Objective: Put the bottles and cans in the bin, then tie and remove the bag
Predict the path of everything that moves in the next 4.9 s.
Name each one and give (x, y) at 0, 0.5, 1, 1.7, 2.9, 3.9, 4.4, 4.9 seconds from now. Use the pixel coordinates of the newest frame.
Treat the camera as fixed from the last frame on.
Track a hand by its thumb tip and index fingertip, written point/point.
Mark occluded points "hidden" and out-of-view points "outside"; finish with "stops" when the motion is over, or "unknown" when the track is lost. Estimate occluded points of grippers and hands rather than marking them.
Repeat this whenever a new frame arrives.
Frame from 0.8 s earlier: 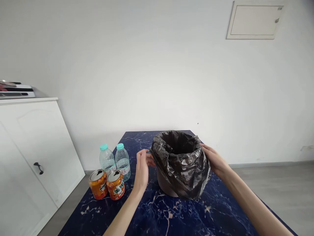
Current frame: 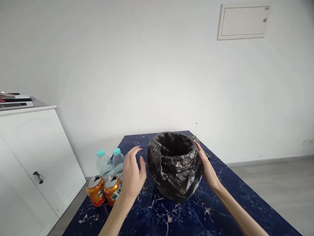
clear bottle with teal cap: (119, 165) (124, 169) (139, 114) (180, 125) (184, 145) stops
clear bottle with teal cap: (104, 167) (104, 167) (104, 167) (104, 167) (104, 167) (112, 165) (155, 117) (229, 121)
left hand: (143, 157)/(143, 148) (124, 152)/(125, 147) (132, 108)/(131, 93) (180, 106)/(185, 94) (173, 124)/(172, 127) (110, 153)/(108, 148) (132, 114)/(123, 105) (179, 108)/(176, 103)
right hand: (200, 152)/(195, 141) (194, 161)/(190, 164) (200, 161)/(194, 162) (202, 160)/(198, 162) (202, 161)/(200, 163) (197, 164)/(197, 166) stops

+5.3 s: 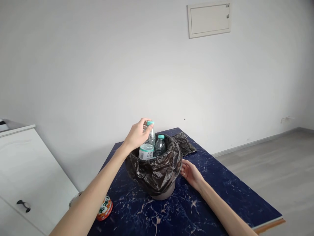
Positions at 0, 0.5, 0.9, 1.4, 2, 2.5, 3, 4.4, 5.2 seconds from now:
black bin liner bag: (156, 166) (156, 166) (156, 166) (156, 166) (154, 163) (156, 163) (152, 157) (147, 152) (146, 155)
clear bottle with teal cap: (148, 142) (150, 147) stops
left hand: (154, 124)/(153, 122) (150, 131)/(149, 133) (139, 133)/(140, 134) (126, 140)/(128, 143) (135, 143)/(140, 142) (141, 153)/(137, 152) (133, 141)/(131, 143) (134, 127)/(129, 132) (120, 150)/(117, 150)
right hand: (180, 161)/(182, 163) (180, 161)/(181, 162) (181, 162)/(182, 163) (181, 162)/(182, 164) (181, 163)/(182, 164) (181, 162)/(181, 164) (179, 163)/(180, 165) (169, 142)/(173, 150) (169, 144)/(173, 150)

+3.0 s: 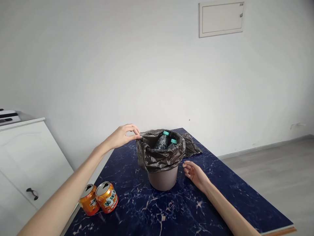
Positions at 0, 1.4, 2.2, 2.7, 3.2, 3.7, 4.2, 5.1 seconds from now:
black bin liner bag: (161, 154) (155, 149) (153, 152) (153, 152) (154, 151) (155, 151) (155, 154) (155, 155)
left hand: (142, 137)/(139, 139) (143, 124)/(137, 128) (127, 146)/(124, 146) (144, 141)/(139, 142) (143, 135)/(138, 137) (140, 129)/(138, 133) (131, 138)/(129, 136) (111, 192)/(111, 180)
right hand: (185, 162)/(186, 164) (178, 141)/(180, 149) (176, 142)/(181, 148) (178, 144)/(182, 150) (182, 144)/(185, 151) (183, 145)/(188, 151) (185, 146)/(189, 152) (185, 155)/(184, 161)

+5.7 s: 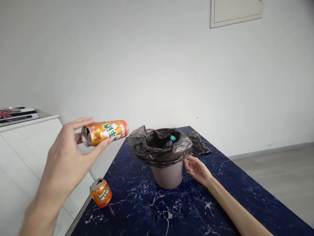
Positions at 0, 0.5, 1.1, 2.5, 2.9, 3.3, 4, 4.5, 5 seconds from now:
orange soda can: (105, 132) (157, 134) (162, 145) (161, 145) (161, 145) (161, 145) hidden hidden hidden
orange soda can: (101, 193) (101, 193) (101, 193) (94, 163) (141, 119) (168, 129) (167, 139) (159, 143) (159, 143)
left hand: (112, 140)/(95, 124) (163, 135)/(162, 124) (163, 139)/(160, 131) (100, 164)/(86, 157) (144, 128)/(133, 110) (171, 136)/(167, 118) (169, 129)/(166, 128) (141, 133)/(133, 132) (140, 130)/(137, 128)
right hand: (189, 156)/(187, 161) (188, 158)/(186, 161) (188, 158)/(187, 162) (188, 159)/(190, 163) (188, 159)/(189, 162) (187, 157)/(189, 161) (188, 157)/(189, 160) (190, 150)/(190, 154) (182, 126)/(184, 124)

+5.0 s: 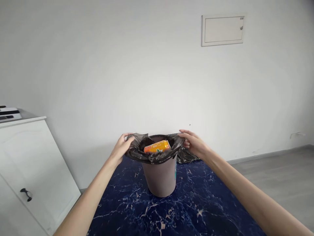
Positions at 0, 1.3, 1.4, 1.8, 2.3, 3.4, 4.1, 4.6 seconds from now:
black bin liner bag: (156, 153) (161, 147) (161, 147) (162, 149) (169, 145) (165, 141) (169, 150) (164, 149)
left hand: (136, 136)/(133, 134) (117, 152)/(115, 151) (118, 152)/(117, 153) (129, 137)/(128, 135) (157, 141)/(155, 137) (124, 123)/(127, 131) (146, 161)/(143, 151) (144, 146)/(134, 152)
right hand: (178, 134)/(179, 131) (203, 148)/(204, 149) (201, 150)/(203, 152) (189, 138)/(192, 136) (185, 130)/(192, 136) (205, 135)/(207, 139) (203, 159)/(217, 163) (195, 125)/(205, 134)

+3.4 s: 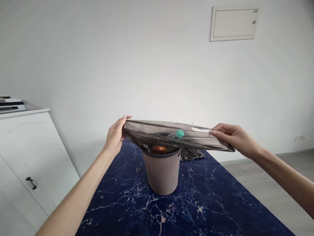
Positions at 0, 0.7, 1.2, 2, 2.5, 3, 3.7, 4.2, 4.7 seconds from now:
black bin liner bag: (168, 137) (172, 147) (167, 145) (164, 150) (163, 145) (162, 142) (164, 143) (166, 140) (164, 142)
left hand: (128, 117)/(130, 125) (148, 156)/(146, 146) (147, 141)/(137, 147) (162, 127)/(155, 128) (165, 139)/(163, 133) (152, 124)/(155, 127) (157, 124)/(157, 127) (171, 129)/(168, 121) (166, 121)/(162, 124)
right hand: (210, 132)/(212, 137) (207, 156)/(221, 161) (201, 121)/(210, 131) (149, 144)/(146, 142) (153, 135)/(152, 136) (154, 128)/(157, 121) (168, 104)/(166, 117) (155, 108)/(153, 122) (161, 134)/(156, 124)

